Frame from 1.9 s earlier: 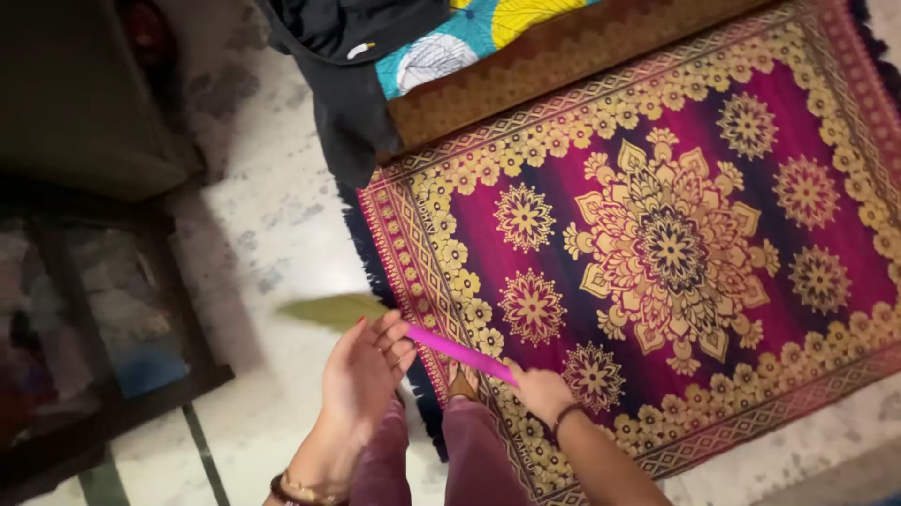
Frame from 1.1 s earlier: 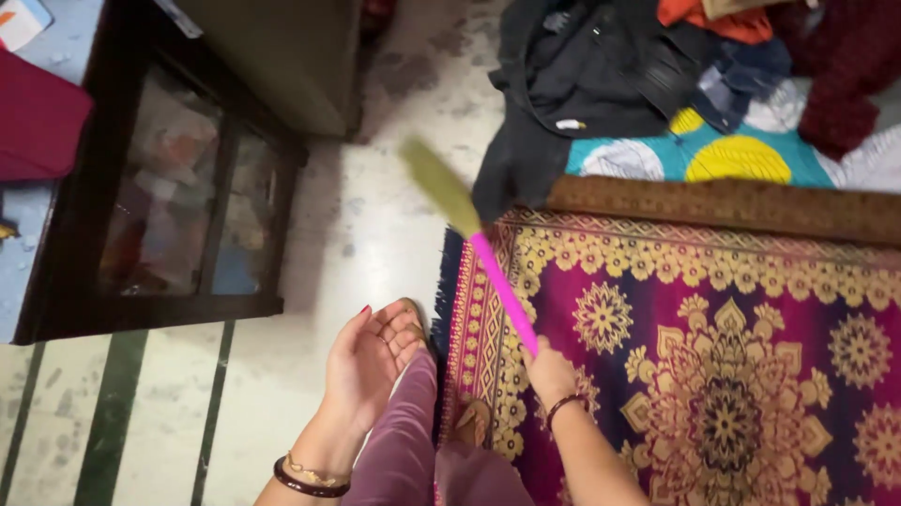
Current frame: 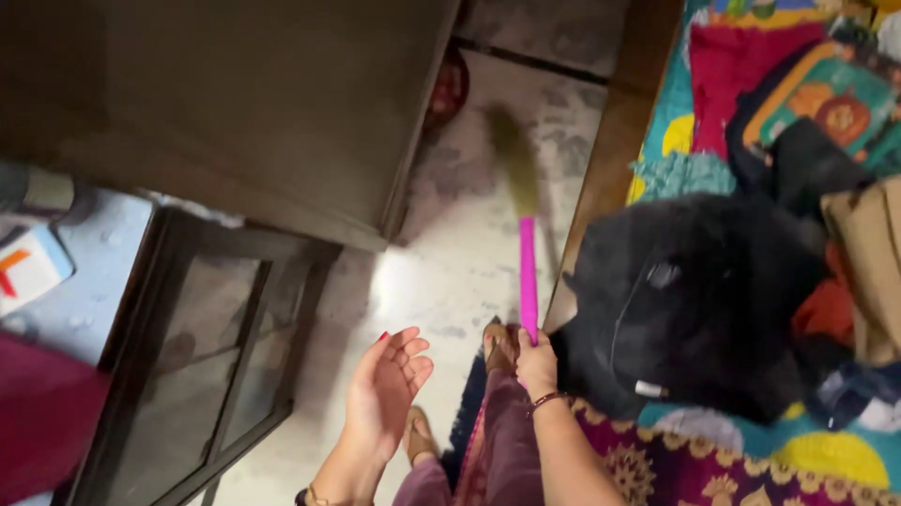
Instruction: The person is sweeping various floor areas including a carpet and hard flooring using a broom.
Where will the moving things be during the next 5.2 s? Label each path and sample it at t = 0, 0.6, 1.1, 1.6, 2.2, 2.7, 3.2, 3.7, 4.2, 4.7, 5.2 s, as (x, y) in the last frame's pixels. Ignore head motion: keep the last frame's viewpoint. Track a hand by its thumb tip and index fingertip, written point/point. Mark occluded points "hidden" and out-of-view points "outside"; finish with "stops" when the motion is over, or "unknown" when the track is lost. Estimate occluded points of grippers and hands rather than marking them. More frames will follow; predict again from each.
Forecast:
grass broom with pink handle: (527, 228) (476, 166) (486, 264) (561, 363) (638, 425) (770, 295) (662, 388) (497, 385) (529, 396) (480, 263) (410, 257)
left hand: (385, 338)/(414, 333) (360, 427)/(390, 406) (390, 423)/(418, 403) (507, 444)/(533, 430) outside/(699, 505) outside outside outside outside/(477, 495) (401, 499)/(418, 461) (447, 469)/(457, 432)
right hand: (523, 328)/(518, 333) (511, 241)/(522, 242) (552, 350)/(560, 339) (626, 462)/(633, 450) (770, 477)/(765, 464) outside (792, 429)/(810, 417) (622, 440)/(636, 433) (602, 433)/(632, 452) (528, 300)/(541, 318) (498, 288)/(517, 293)

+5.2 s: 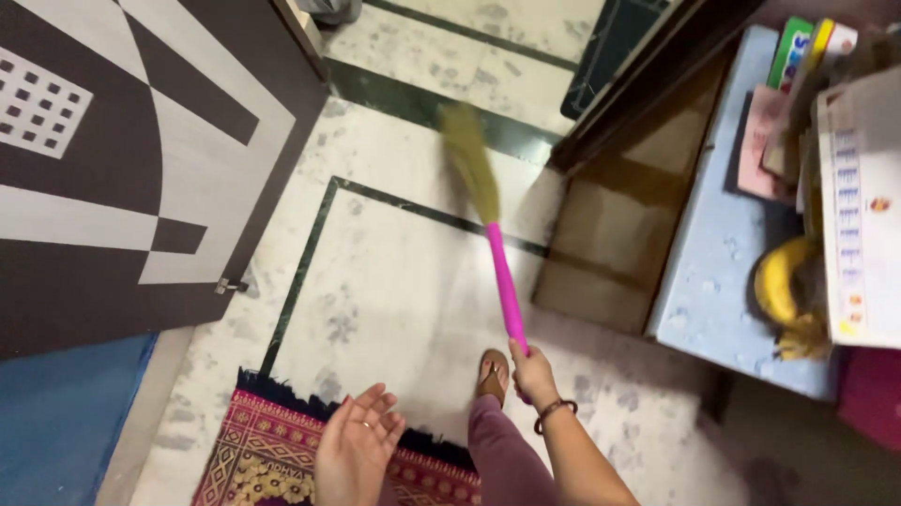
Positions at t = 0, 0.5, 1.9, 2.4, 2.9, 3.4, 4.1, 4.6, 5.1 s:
grass broom with pink handle: (494, 236) (490, 223) (321, 174) (433, 266) (339, 230) (338, 259) (332, 427) (273, 417) (288, 290)
left hand: (346, 401)/(381, 389) (379, 468)/(366, 433) (386, 361)/(384, 356) (355, 308)/(348, 305) (369, 352)/(359, 347) (318, 446)/(308, 436) (276, 505)/(265, 501) outside outside
right hand: (508, 336)/(510, 354) (516, 289)/(526, 313) (391, 196)/(412, 193) (509, 228)/(519, 217) (430, 224)/(443, 214) (404, 226)/(417, 216) (373, 324)/(372, 311) (322, 340)/(327, 323) (357, 249)/(367, 234)

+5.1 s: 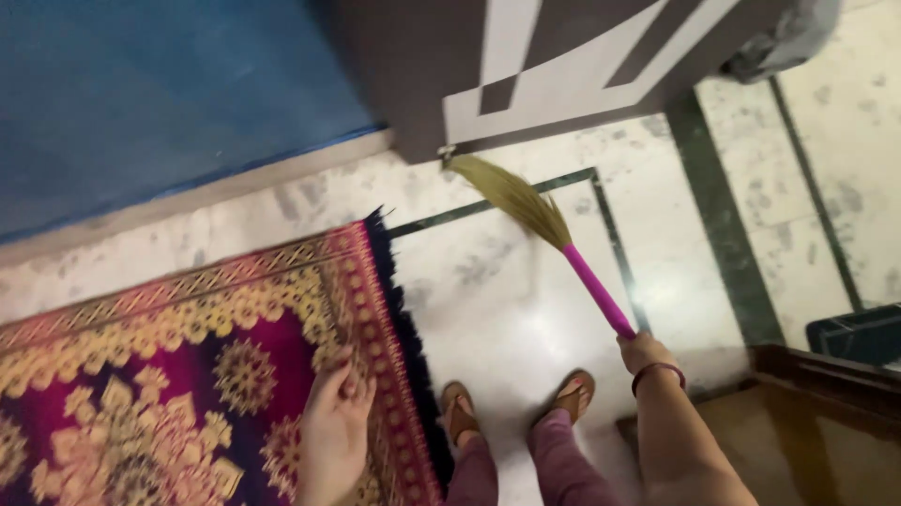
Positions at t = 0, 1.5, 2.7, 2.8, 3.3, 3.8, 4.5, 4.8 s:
grass broom with pink handle: (560, 242) (652, 385) (646, 450) (631, 458) (562, 386) (715, 375) (661, 304) (734, 358)
left hand: (335, 371)/(344, 355) (394, 279)/(409, 274) (526, 357)/(534, 357) (554, 363)/(562, 363) (493, 203)/(503, 209) (548, 211)/(554, 215) (613, 210)/(618, 215) (599, 215)/(606, 218)
right hand: (618, 337)/(633, 342) (559, 434)/(549, 443) (545, 502)/(529, 505) (522, 505)/(500, 502) (492, 384)/(470, 381) (613, 378)/(585, 375) (590, 308)/(557, 303) (641, 366)/(615, 356)

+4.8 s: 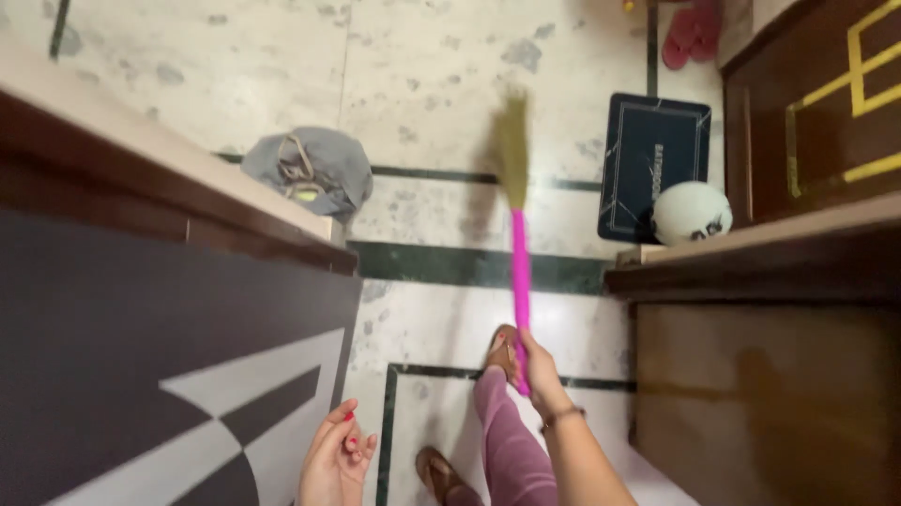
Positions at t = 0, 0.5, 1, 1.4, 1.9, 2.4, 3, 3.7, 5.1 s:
grass broom with pink handle: (518, 232) (555, 244) (666, 222) (566, 190) (656, 166) (663, 91) (576, 91) (585, 26) outside
red and blue toy stick: outside outside outside outside outside outside outside outside (380, 72)
left hand: (346, 423)/(353, 404) (398, 313)/(405, 300) (440, 222)/(446, 214) (462, 150)/(467, 145) (463, 126)/(468, 125) (502, 91)/(504, 92) outside/(588, 0) outside outside
right hand: (525, 328)/(514, 350) (555, 321)/(551, 344) (631, 279)/(618, 304) (613, 276)/(623, 290) (642, 227)/(643, 249) (672, 182)/(675, 204) (646, 159)/(656, 173) (634, 77)/(644, 91) outside

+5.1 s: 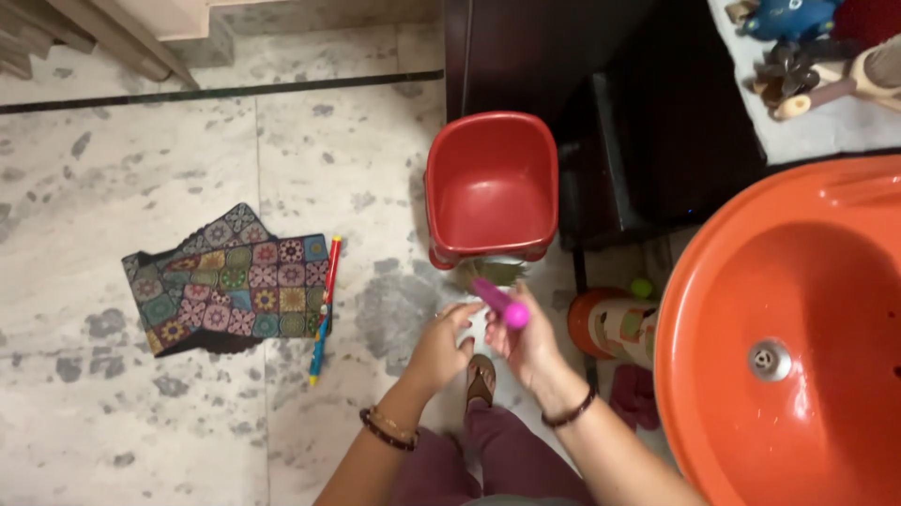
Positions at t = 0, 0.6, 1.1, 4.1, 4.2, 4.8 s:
grass broom with pink handle: (491, 288) (479, 187) (486, 159) (575, 362) (598, 344) (633, 265)
red plastic stool: (491, 188) (467, 188) (476, 211) outside stops
left hand: (471, 342)/(481, 304) (437, 172)/(429, 146) (428, 154)/(425, 139) (539, 311)/(549, 311) (543, 289)/(553, 288) (480, 199)/(492, 198)
right hand: (515, 297)/(497, 296) (532, 153)/(499, 160) (517, 149)/(485, 160) (488, 477)/(509, 452) (512, 450)/(534, 422) (587, 302)/(585, 303)

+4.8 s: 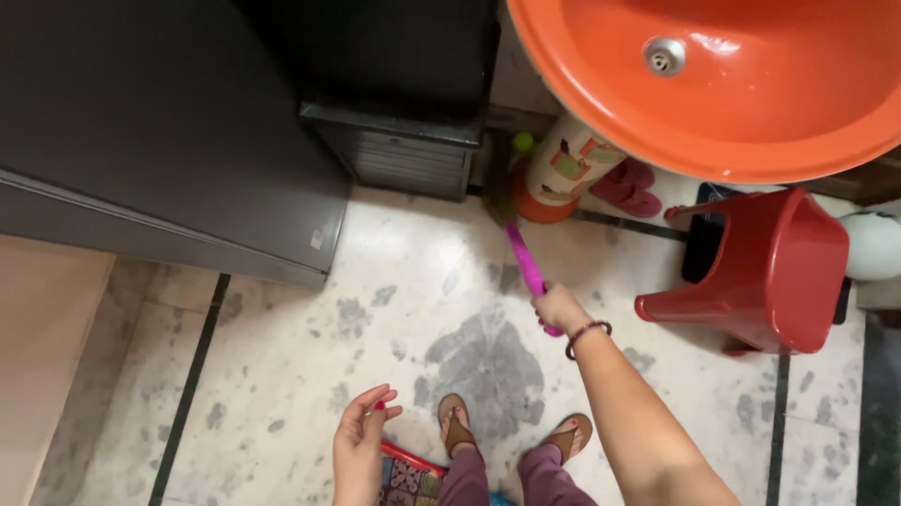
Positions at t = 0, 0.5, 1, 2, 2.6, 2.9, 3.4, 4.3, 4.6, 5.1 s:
grass broom with pink handle: (514, 233) (539, 225) (551, 303) (619, 342) (532, 366) (475, 360) (456, 348) (508, 370) (504, 367) (623, 332)
left hand: (381, 409)/(385, 390) (397, 398)/(403, 381) (411, 403)/(419, 386) (454, 398)/(461, 380) (427, 421)/(436, 401) (381, 435)/(390, 415) (356, 447)/(362, 426) (535, 505)/(526, 483) outside outside
right hand: (534, 298)/(533, 296) (554, 322)/(561, 303) (639, 436)/(642, 392) (720, 505)/(724, 471) (573, 474)/(575, 462) (565, 482)/(564, 448) (566, 416)/(554, 382) (633, 384)/(605, 361) (667, 368)/(657, 352) (749, 366)/(759, 355)

